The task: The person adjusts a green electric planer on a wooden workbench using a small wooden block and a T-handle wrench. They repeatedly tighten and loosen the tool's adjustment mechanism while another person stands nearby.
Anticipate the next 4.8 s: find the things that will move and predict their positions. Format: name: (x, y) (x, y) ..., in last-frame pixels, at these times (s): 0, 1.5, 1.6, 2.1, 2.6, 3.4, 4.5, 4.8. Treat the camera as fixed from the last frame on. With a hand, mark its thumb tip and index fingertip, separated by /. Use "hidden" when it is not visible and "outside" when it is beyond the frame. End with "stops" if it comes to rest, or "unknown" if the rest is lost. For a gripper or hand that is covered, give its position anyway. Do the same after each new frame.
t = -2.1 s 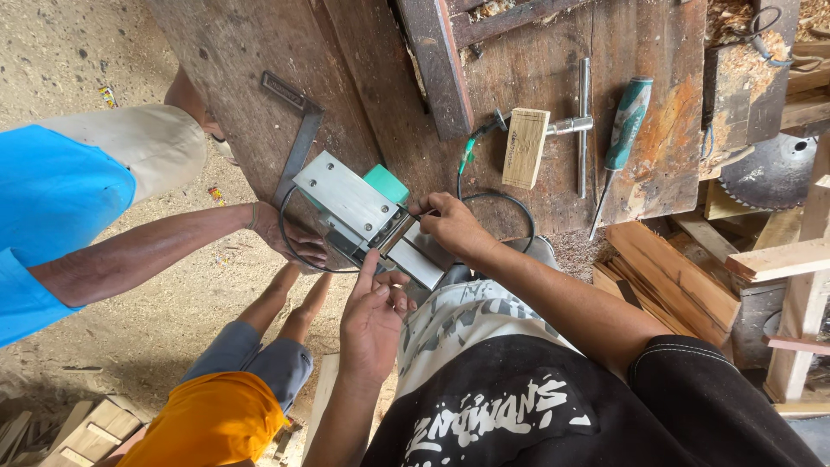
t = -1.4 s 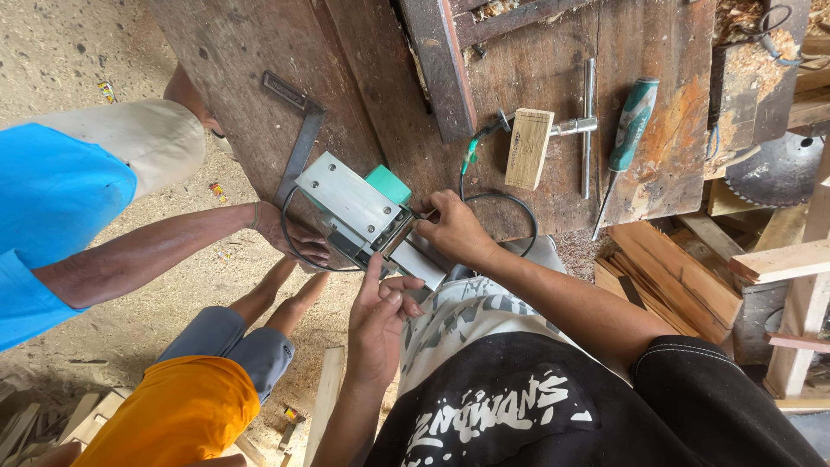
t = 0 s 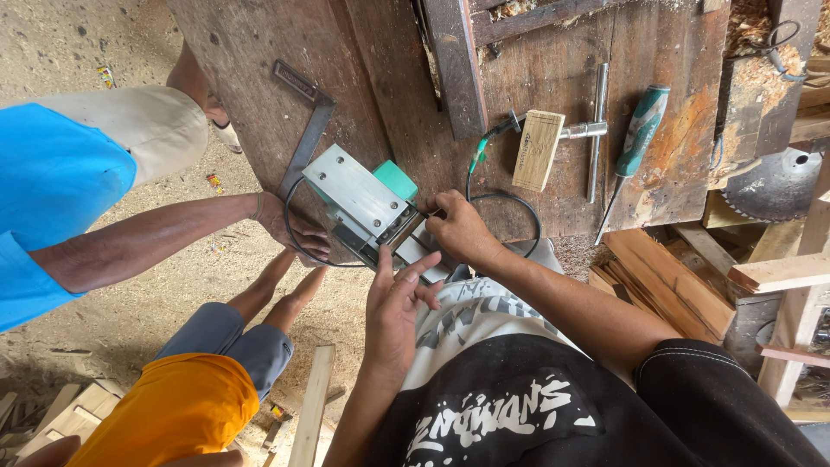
green electric planer: (373, 217) (377, 216) (377, 216) (377, 211) (380, 218) (375, 237) (380, 228) (377, 226)
small metal blade plate with holes: (401, 228) (399, 231) (399, 231) (410, 219) (422, 237) (559, 193) stops
left hand: (411, 276)/(384, 246) (402, 282)/(382, 245) (398, 275)/(382, 243) (413, 232)/(408, 221) (398, 234)/(405, 239) (379, 284)/(374, 260) (388, 276)/(377, 254) (387, 275)/(378, 258)
right hand: (431, 222)/(424, 210) (432, 223)/(421, 209) (435, 221)/(423, 208) (443, 223)/(431, 208) (453, 233)/(448, 236) (571, 231)/(574, 219) (563, 253)/(562, 244) (562, 254)/(560, 245)

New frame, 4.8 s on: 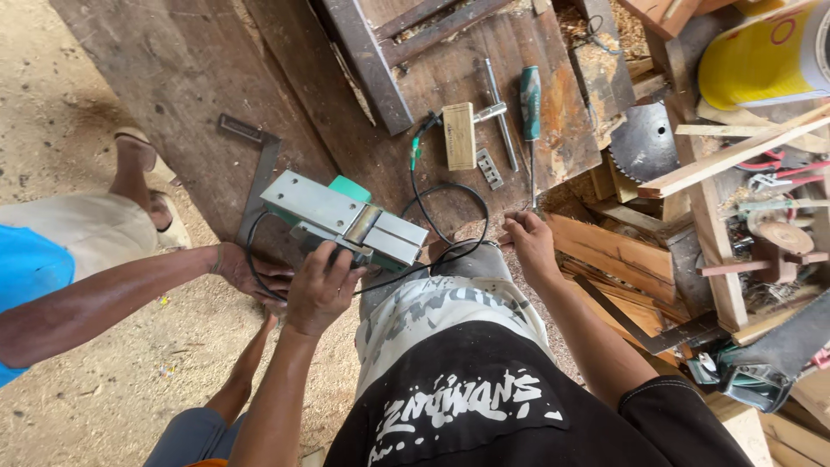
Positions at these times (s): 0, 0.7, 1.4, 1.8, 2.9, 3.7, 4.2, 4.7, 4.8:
green electric planer: (341, 222) (344, 225) (336, 223) (316, 221) (299, 215) (320, 211) (333, 212) (327, 210) (323, 212)
steel T-handle wrench: (499, 109) (498, 107) (481, 155) (355, 212) (355, 212) (365, 212) (375, 200) (381, 211) (382, 212)
left hand: (361, 269)/(348, 251) (360, 273)/(342, 248) (353, 273)/(341, 248) (343, 277)/(329, 245) (330, 202)/(321, 199) (348, 266)/(332, 237) (350, 273)/(338, 246) (348, 270)/(335, 243) (343, 259)/(329, 232)
right hand: (511, 221)/(507, 216) (495, 128)/(510, 104) (467, 166)/(467, 161) (346, 221)/(357, 211) (355, 221)/(366, 213) (366, 232)/(352, 232) (368, 217)/(380, 213) (360, 216)/(373, 220) (360, 216)/(373, 221)

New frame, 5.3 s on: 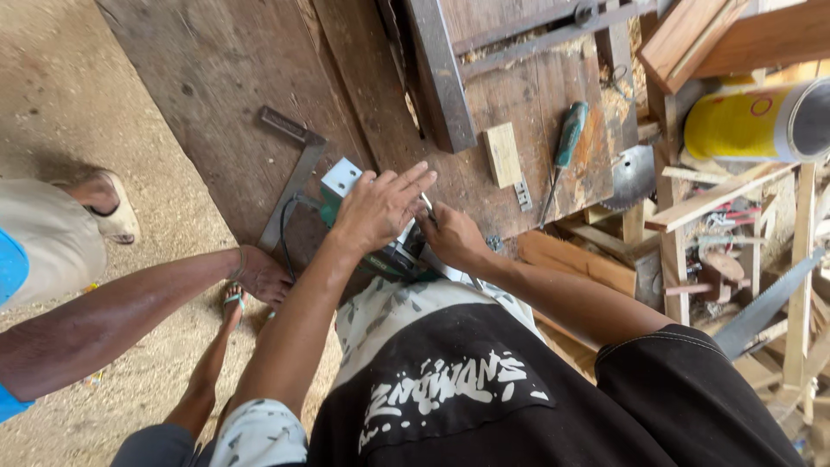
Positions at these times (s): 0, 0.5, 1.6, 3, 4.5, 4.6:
steel T-handle wrench: (428, 208) (425, 228) (450, 226) (443, 219) (449, 231) (448, 237)
left hand: (422, 206)/(429, 178) (427, 213)/(408, 209) (405, 286)/(406, 263) (449, 192)/(433, 196) (421, 278)/(406, 256) (422, 276)/(406, 256)
right hand: (419, 216)/(435, 224) (424, 238)/(416, 223) (427, 215)/(441, 230) (434, 227)/(442, 232) (430, 226)/(438, 238) (429, 227)/(436, 239)

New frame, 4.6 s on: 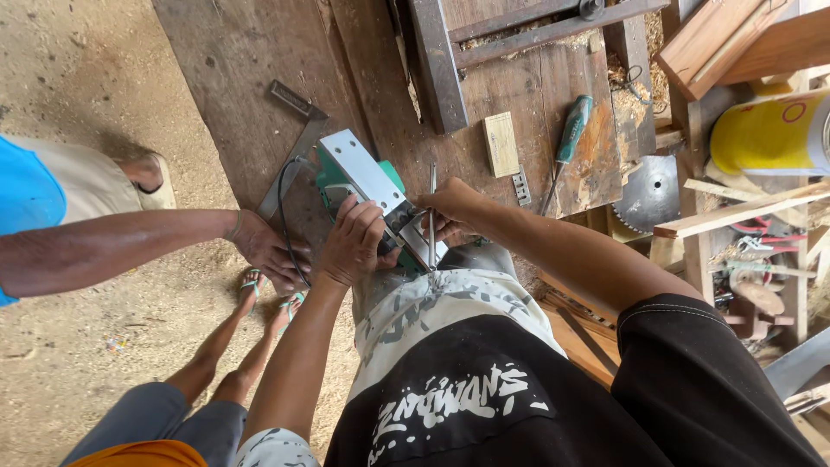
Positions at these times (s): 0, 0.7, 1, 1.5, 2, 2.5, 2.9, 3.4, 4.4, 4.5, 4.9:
steel T-handle wrench: (432, 214) (445, 196) (424, 222) (413, 203) (434, 207) (418, 217) (410, 211) (430, 187) (433, 200) (431, 197) (429, 207)
right hand: (413, 202)/(421, 216) (431, 207)/(433, 205) (405, 212)/(414, 225) (401, 224)/(410, 228) (422, 214)/(424, 209) (402, 209)/(409, 220) (409, 220)/(406, 213) (432, 199)/(438, 195) (416, 194)/(425, 203) (416, 201)/(423, 204) (424, 207)/(413, 203)

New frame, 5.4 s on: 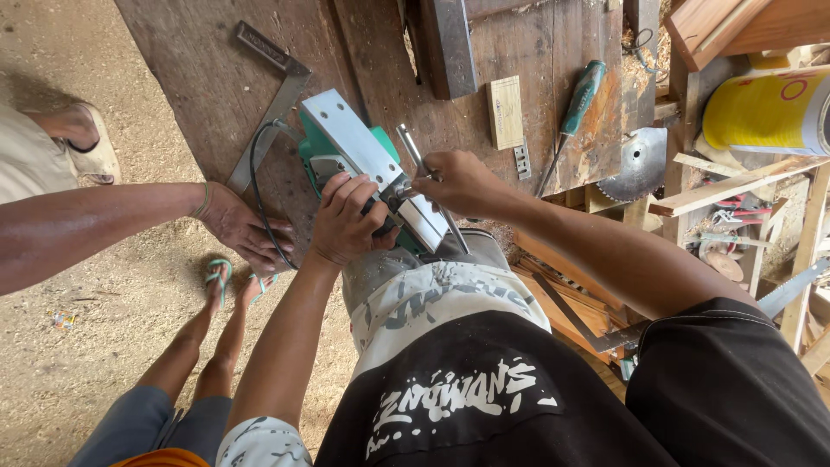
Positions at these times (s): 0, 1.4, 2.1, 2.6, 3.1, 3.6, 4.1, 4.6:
steel T-handle wrench: (432, 187) (431, 188) (428, 195) (441, 146) (546, 120) (546, 80) stops
right hand: (416, 183)/(425, 187) (413, 177)/(425, 189) (411, 179)/(422, 189) (435, 178)/(435, 178) (537, 101)/(534, 112) (478, 133)/(476, 135) (404, 191)/(408, 186) (405, 195)/(399, 192)

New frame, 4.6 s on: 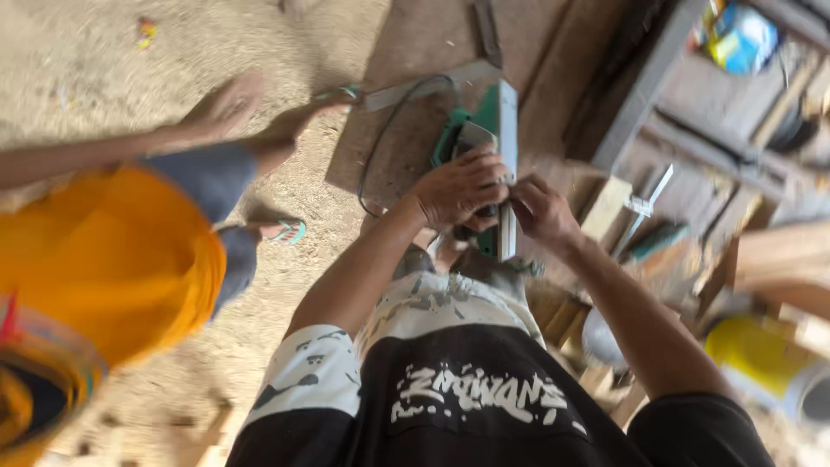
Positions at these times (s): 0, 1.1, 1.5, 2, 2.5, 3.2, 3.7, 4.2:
green electric planer: (489, 169) (493, 185) (495, 187) (496, 194) (498, 194) (494, 167) (503, 178) (494, 177)

